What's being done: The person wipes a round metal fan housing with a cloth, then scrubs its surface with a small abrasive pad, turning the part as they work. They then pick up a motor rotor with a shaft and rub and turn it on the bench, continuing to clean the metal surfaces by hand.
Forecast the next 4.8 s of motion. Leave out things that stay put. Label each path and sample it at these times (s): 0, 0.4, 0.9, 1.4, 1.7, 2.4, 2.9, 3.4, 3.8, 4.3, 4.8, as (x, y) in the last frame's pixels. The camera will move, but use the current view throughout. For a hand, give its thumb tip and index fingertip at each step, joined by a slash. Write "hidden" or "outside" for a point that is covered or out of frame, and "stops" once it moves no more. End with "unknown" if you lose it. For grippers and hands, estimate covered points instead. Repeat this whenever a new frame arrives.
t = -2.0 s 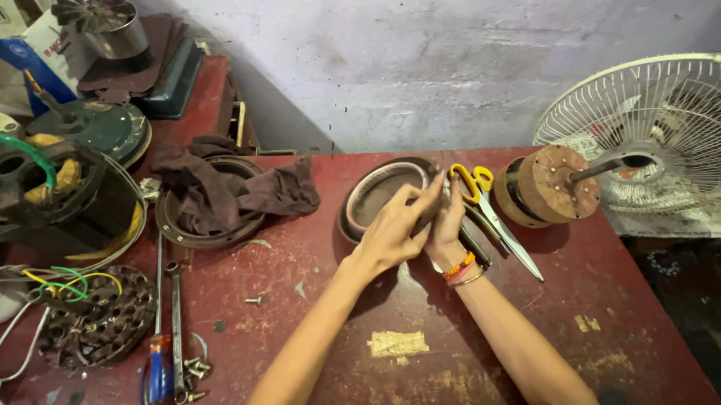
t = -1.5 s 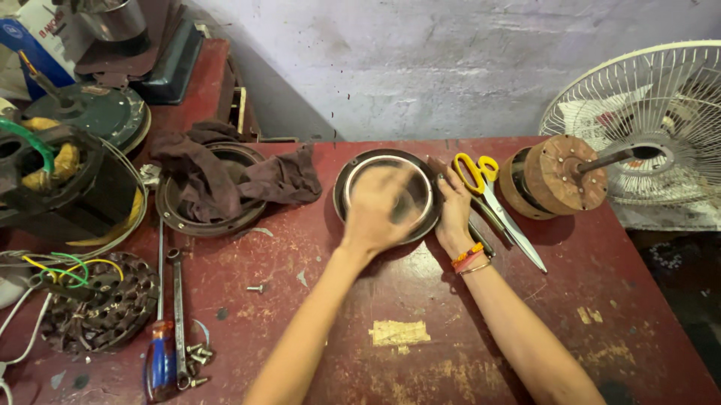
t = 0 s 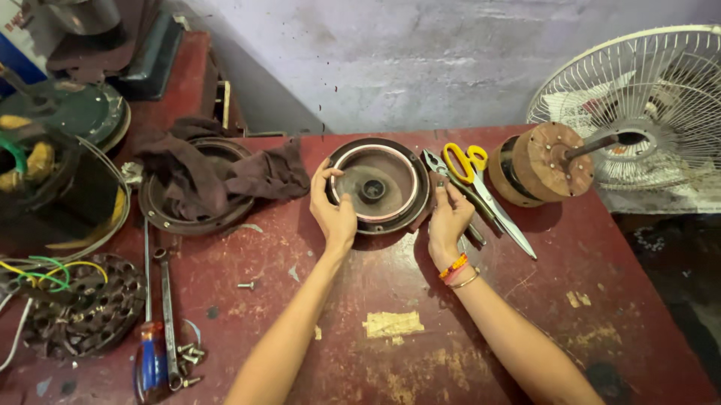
dark round fan housing with shiny ring: (375, 185) (357, 194) (315, 180) (173, 186) (177, 189) (172, 203) stops
small brown piece of sandpaper: (436, 191) (420, 207) (416, 209) (413, 210) (428, 207) (438, 221) (438, 221) (438, 221) (438, 221) (438, 221) (430, 197)
rusty motor rotor with shaft: (555, 161) (555, 161) (555, 161) (555, 161) (555, 161) (548, 158) (531, 148) (410, 166) (387, 176) (384, 174) (377, 170)
left hand: (344, 198)/(340, 173) (321, 193)/(314, 162) (288, 164)/(297, 127) (133, 183)/(120, 153) (147, 184)/(140, 157) (320, 199)/(323, 180) (355, 203)/(349, 174) (398, 216)/(355, 154) (397, 214)/(351, 148) (401, 206)/(356, 142) (391, 196)/(342, 142)
right hand: (439, 188)/(438, 177) (438, 186)/(435, 178) (431, 188)/(429, 181) (425, 189)/(425, 182) (434, 186)/(438, 169) (592, 137)/(579, 142) (578, 121)/(578, 125) (439, 124)/(431, 133) (422, 139)/(413, 147) (423, 177)/(424, 163) (435, 217)/(424, 194)

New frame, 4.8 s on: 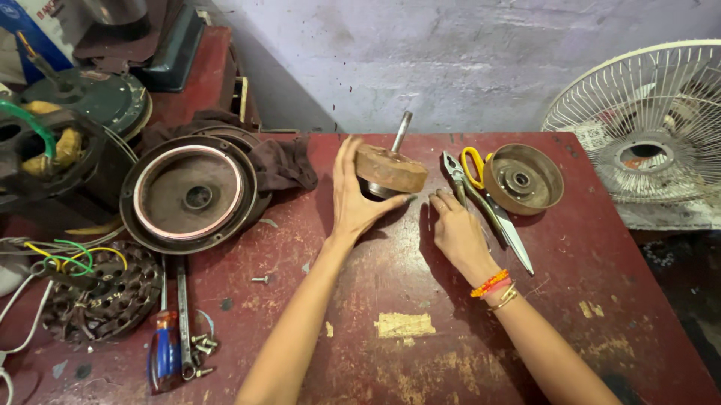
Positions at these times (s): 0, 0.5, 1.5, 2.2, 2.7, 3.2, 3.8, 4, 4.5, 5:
small brown piece of sandpaper: (443, 200) (413, 163) (420, 166) (411, 164) (415, 161) (419, 166) (389, 172) (401, 164) (425, 165) (411, 159)
rusty motor rotor with shaft: (390, 171) (370, 169) (380, 172) (377, 171) (384, 173) stops
left hand: (402, 198)/(356, 142) (362, 180)/(339, 149) (373, 178)/(362, 154) (377, 181)/(366, 160) (382, 193)/(375, 162) stops
right hand: (444, 221)/(435, 198) (417, 172)/(418, 140) (410, 181)/(416, 148) (406, 185)/(404, 156) (409, 191)/(407, 159) (418, 189)/(411, 161) (410, 192)/(398, 164) (409, 188)/(401, 162) (418, 189)/(414, 156) (421, 192)/(412, 158)

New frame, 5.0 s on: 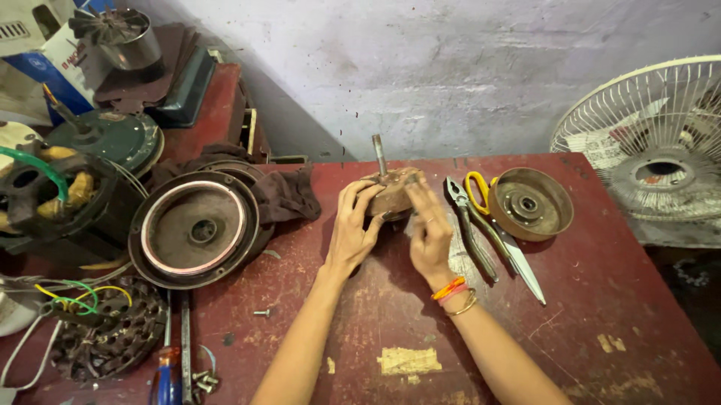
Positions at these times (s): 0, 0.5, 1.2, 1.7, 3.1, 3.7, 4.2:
small brown piece of sandpaper: (412, 187) (409, 191) (428, 187) (399, 193) (411, 188) (403, 192) (409, 189)
right hand: (429, 215)/(418, 182) (427, 215)/(414, 184) (429, 216)/(419, 185) (420, 218)/(404, 191) (431, 217)/(412, 186) (425, 217)/(405, 190) (423, 221)/(405, 192)

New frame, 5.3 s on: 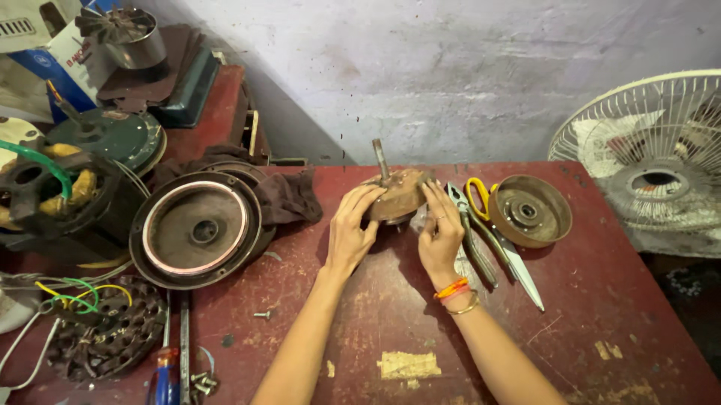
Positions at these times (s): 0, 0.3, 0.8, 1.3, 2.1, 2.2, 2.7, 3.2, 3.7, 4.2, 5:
small brown piece of sandpaper: (426, 186) (412, 189) (393, 201) (424, 189) (419, 190) (416, 194) (419, 186) (416, 185) (410, 186) (416, 180) (414, 178)
left hand: (372, 219)/(381, 188) (374, 222)/(381, 189) (371, 219)/(380, 189) (371, 222)/(381, 189) (372, 220)/(382, 189) (371, 220)/(381, 189) (369, 221)/(381, 189) (370, 221)/(381, 189) (372, 220)/(381, 186) (383, 356)/(406, 301) (391, 388)/(420, 337)
right hand: (426, 212)/(415, 189) (424, 220)/(410, 191) (416, 219)/(398, 204) (426, 222)/(412, 198) (422, 224)/(410, 200) (421, 223)/(407, 202) (422, 223)/(408, 196) (424, 220)/(410, 191) (411, 222)/(391, 192) (417, 219)/(397, 188) (414, 219)/(392, 186)

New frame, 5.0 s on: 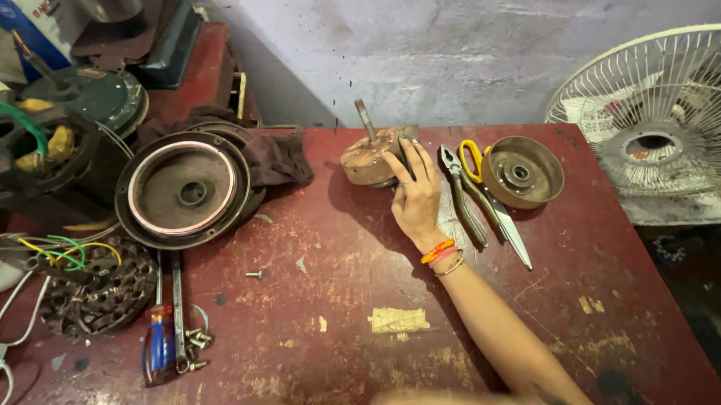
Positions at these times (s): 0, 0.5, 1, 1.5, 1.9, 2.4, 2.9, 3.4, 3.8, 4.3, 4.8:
small brown piece of sandpaper: (408, 143) (400, 145) (391, 154) (384, 165) (398, 161) (414, 158) (419, 159) (428, 163) (411, 159) (417, 153) (419, 155)
left hand: (383, 345)/(411, 298) (366, 191)/(365, 151) (359, 190)/(366, 152) (358, 191)/(364, 152) (358, 191)/(366, 153) (361, 193)/(367, 154) (362, 190)/(367, 153) (369, 186)/(358, 151) (375, 188)/(361, 149) (372, 182)/(365, 155) (375, 183)/(368, 157)
right hand: (407, 185)/(386, 152) (401, 180)/(397, 152) (412, 184)/(398, 160) (398, 181)/(394, 168) (413, 183)/(395, 162) (405, 176)/(393, 161) (418, 174)/(409, 157) (425, 166)/(426, 152) (398, 175)/(394, 164) (406, 173)/(400, 156) (412, 173)/(407, 157)

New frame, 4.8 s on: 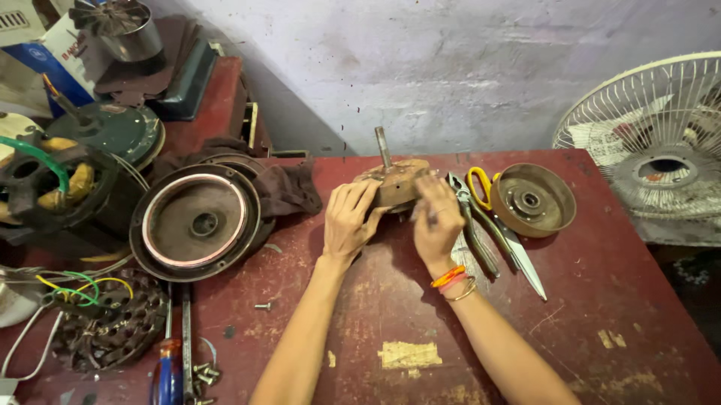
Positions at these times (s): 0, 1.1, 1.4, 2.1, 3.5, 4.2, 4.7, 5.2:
small brown piece of sandpaper: (427, 180) (410, 194) (405, 193) (433, 177) (408, 187) (428, 175) (425, 178) (409, 187)
left hand: (384, 208)/(376, 183) (384, 207)/(376, 181) (383, 208)/(377, 181) (385, 207)/(377, 181) (378, 211)/(374, 180) (375, 211)/(373, 180) (383, 206)/(377, 167) (385, 200)/(377, 173)
right hand: (421, 198)/(415, 182) (410, 201)/(400, 188) (409, 204)/(400, 190) (423, 194)/(412, 178) (409, 199)/(399, 187) (419, 197)/(411, 181) (420, 193)/(416, 176) (412, 199)/(401, 183)

